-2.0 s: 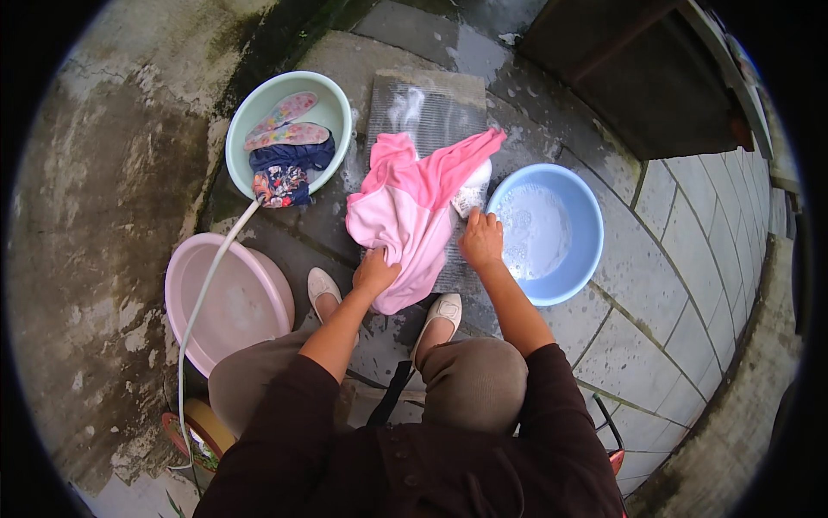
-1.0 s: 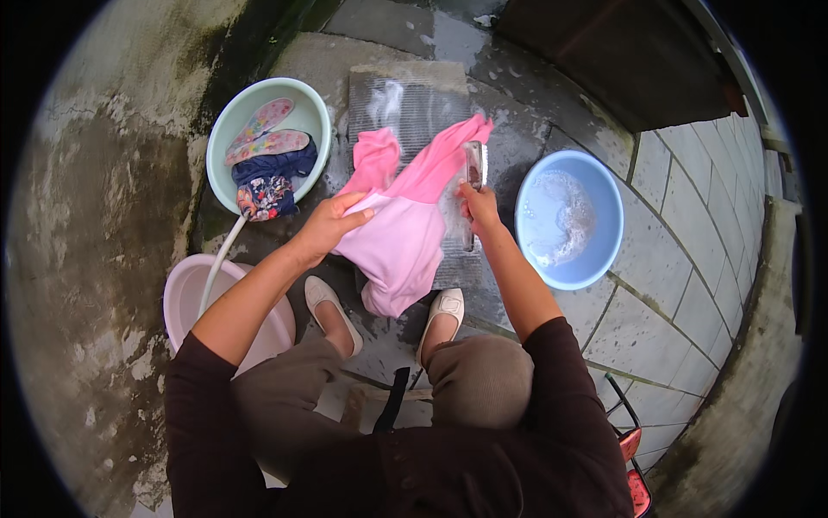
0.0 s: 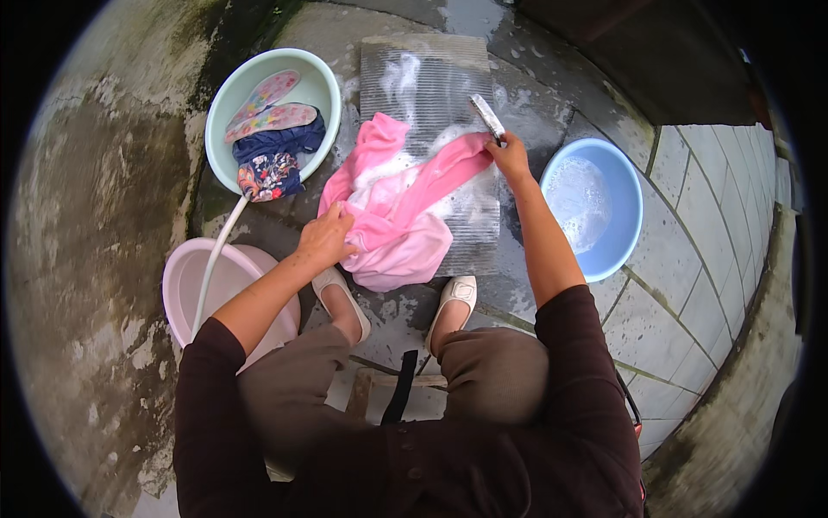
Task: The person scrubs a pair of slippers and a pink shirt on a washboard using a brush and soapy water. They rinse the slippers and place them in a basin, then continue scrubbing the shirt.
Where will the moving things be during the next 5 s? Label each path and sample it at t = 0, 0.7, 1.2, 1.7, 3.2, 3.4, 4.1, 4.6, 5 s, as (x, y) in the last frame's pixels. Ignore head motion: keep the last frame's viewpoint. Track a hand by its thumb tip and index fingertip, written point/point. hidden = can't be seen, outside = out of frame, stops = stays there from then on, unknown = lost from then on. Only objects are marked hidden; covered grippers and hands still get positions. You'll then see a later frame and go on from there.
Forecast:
pink shirt: (393, 211) (400, 200) (400, 205) (399, 210) (405, 194) (400, 186) stops
scrub brush: (492, 124) (558, 95) (524, 128) (480, 121) (476, 141) (433, 208) (434, 223) (469, 173) (471, 176)
left hand: (352, 248)/(347, 222) (351, 198)/(348, 187) (403, 263)/(410, 250) (384, 204)/(379, 189) (412, 229)/(388, 197) (414, 238)/(401, 204) (412, 235)/(408, 200) stops
right hand: (487, 140)/(494, 139) (542, 104)/(542, 109) (507, 140)/(508, 138) (481, 142)/(489, 140) (474, 163)/(472, 139) (448, 220)/(436, 194) (449, 229)/(440, 204) (467, 206)/(457, 179) (469, 207)/(461, 179)

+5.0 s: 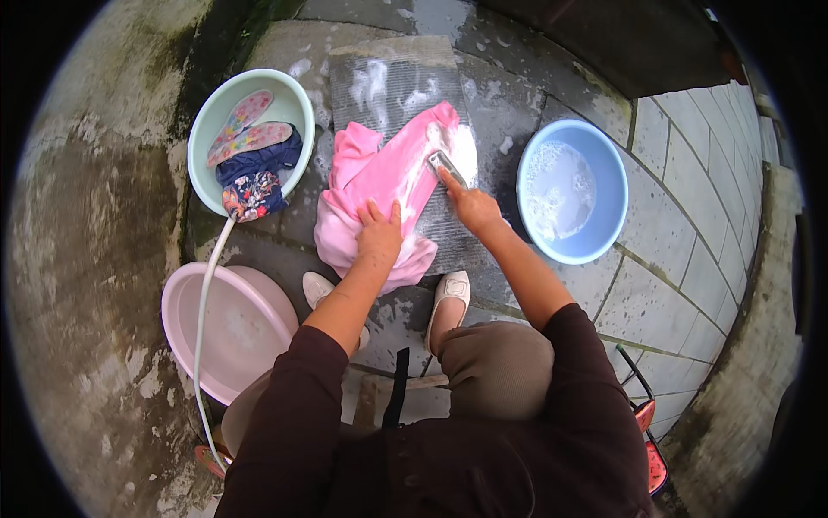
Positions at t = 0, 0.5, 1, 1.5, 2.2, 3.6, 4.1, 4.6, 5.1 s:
scrub brush: (448, 172) (415, 223) (441, 175) (440, 183) (434, 181) (435, 135) (384, 183) (427, 131) (388, 208)
left hand: (400, 238)/(393, 201) (395, 245)/(371, 213) (394, 239)/(371, 213) (394, 239)/(372, 212) (394, 239)/(370, 213) (397, 246)/(373, 216) (386, 252)/(347, 216) (386, 249)/(349, 210) (385, 233)/(346, 192)
right hand: (449, 204)/(438, 177) (433, 223)/(421, 199) (444, 206)/(434, 181) (448, 212)/(436, 185) (446, 212)/(430, 188) (433, 167)/(420, 142) (410, 195)/(389, 175) (420, 164)/(408, 142) (420, 222)/(392, 201)

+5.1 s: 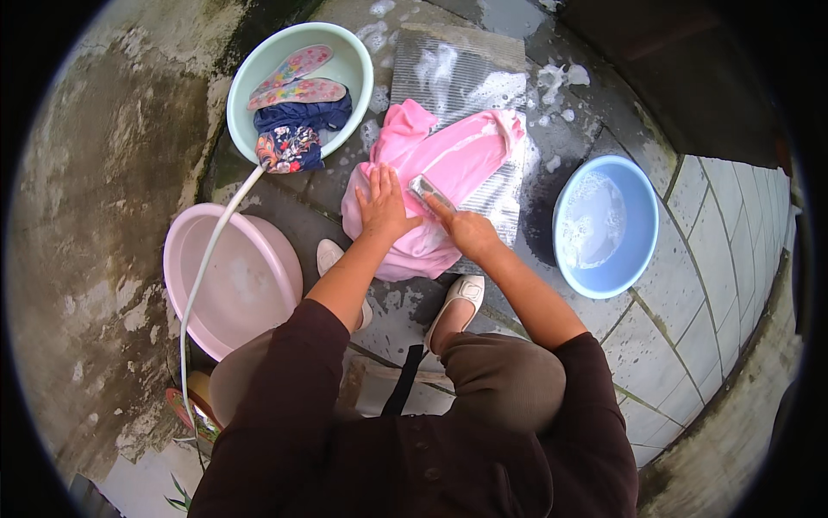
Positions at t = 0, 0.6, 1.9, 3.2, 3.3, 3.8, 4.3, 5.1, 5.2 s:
pink shirt: (420, 181) (426, 185) (438, 221) (435, 185) (439, 181) stops
scrub brush: (431, 196) (441, 193) (583, 205) (453, 211) (495, 168) (484, 186) (459, 215) (481, 170) (510, 137)
left hand: (421, 220)/(391, 168) (428, 225)/(393, 166) (383, 162)/(373, 149) (450, 215)/(438, 163) (456, 215)/(441, 161) (453, 222)/(437, 163) (449, 228)/(439, 164) (444, 223)/(412, 163) (443, 221)/(412, 162)
right hand: (459, 218)/(437, 190) (461, 211)/(433, 187) (576, 222)/(580, 191) (471, 233)/(465, 199) (491, 208)/(488, 174) (473, 213)/(478, 186) (468, 237)/(461, 207) (492, 194)/(481, 164) (502, 165)/(498, 138)

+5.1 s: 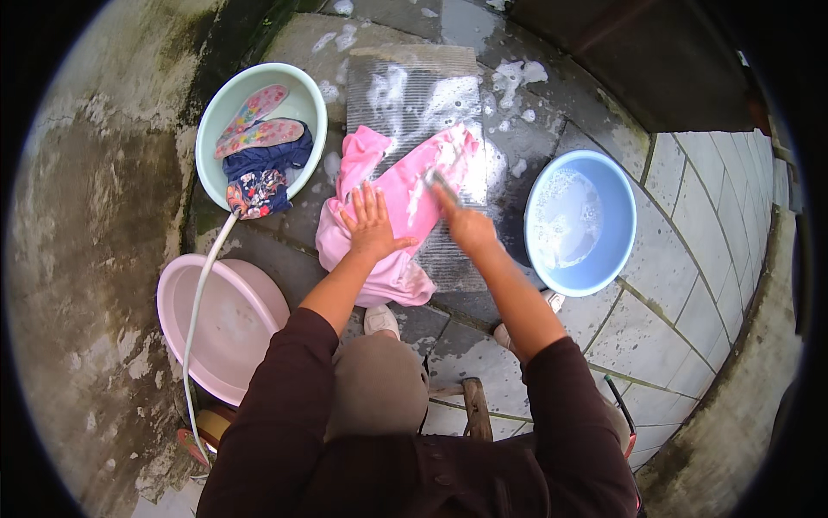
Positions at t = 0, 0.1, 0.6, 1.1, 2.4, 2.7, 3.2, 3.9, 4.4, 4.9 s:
pink shirt: (392, 207) (396, 204) (385, 209) (388, 210) (400, 206) (391, 212) (395, 220) (396, 232) (398, 225) (387, 224)
scrub brush: (441, 186) (466, 149) (425, 189) (403, 209) (464, 158) (472, 198) (493, 153) (470, 185) (480, 162) (460, 197)
left hand: (413, 244)/(374, 190) (412, 242)/(374, 189) (410, 242)/(372, 189) (410, 243)/(373, 190) (414, 244)/(376, 191) (422, 204)/(418, 184) (401, 212)/(400, 205) (441, 186)/(442, 180) (431, 184)/(441, 164) (441, 198)/(444, 166)
right hand: (456, 209)/(441, 180) (461, 179)/(454, 152) (434, 217)/(422, 189) (416, 227)/(404, 197) (461, 185)/(461, 158) (470, 223)/(474, 195) (488, 175)/(495, 151) (453, 200)/(454, 201) (479, 184)/(490, 179) (461, 225)/(459, 195)

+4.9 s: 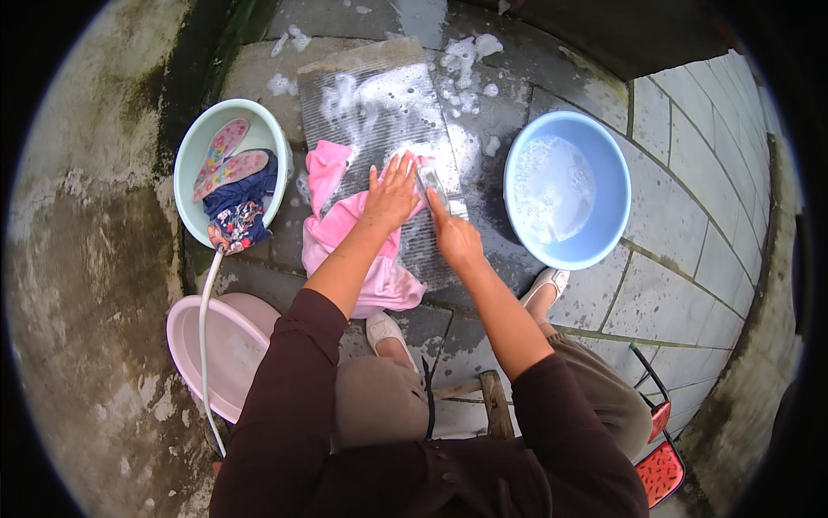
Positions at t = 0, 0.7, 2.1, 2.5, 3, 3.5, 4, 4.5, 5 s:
scrub brush: (433, 190) (429, 199) (432, 216) (429, 211) (428, 163) (442, 131) (424, 158) (419, 146) (445, 137)
left hand: (417, 196)/(413, 162) (419, 211)/(408, 163) (419, 209)/(402, 163) (420, 212)/(402, 165) (428, 210)/(408, 161) (404, 160)/(409, 157) (401, 191)/(405, 184) (398, 195)/(406, 188) (376, 189)/(377, 187)
right hand: (441, 219)/(432, 188) (443, 224)/(431, 189) (439, 239)/(429, 206) (440, 238)/(428, 205) (439, 192)/(431, 163) (443, 160)/(446, 155) (437, 185)/(436, 175) (421, 170)/(431, 169) (423, 160)/(426, 161)

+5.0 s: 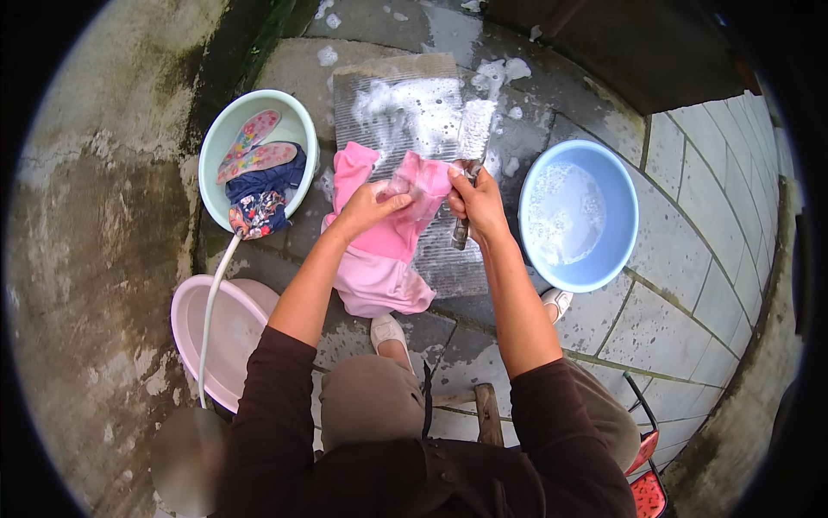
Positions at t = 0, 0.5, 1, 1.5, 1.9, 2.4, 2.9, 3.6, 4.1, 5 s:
scrub brush: (474, 153) (478, 187) (463, 181) (471, 197) (446, 198) (446, 203) (448, 230) (450, 237) (450, 175) (453, 232)
left hand: (402, 193)/(402, 192) (424, 186)/(420, 167) (442, 201)/(426, 169) (427, 216)/(427, 191) (435, 220)/(428, 175) (433, 228)/(421, 176) (434, 227)/(422, 175) (435, 227)/(423, 176) (436, 217)/(429, 182) (430, 223)/(423, 177)
right hand: (451, 172)/(453, 172) (480, 213)/(488, 193) (463, 198)/(467, 174) (472, 217)/(477, 194) (451, 230)/(445, 203) (456, 240)/(445, 208) (457, 255)/(446, 225) (456, 260)/(447, 230) (453, 195)/(451, 172) (462, 254)/(448, 224)

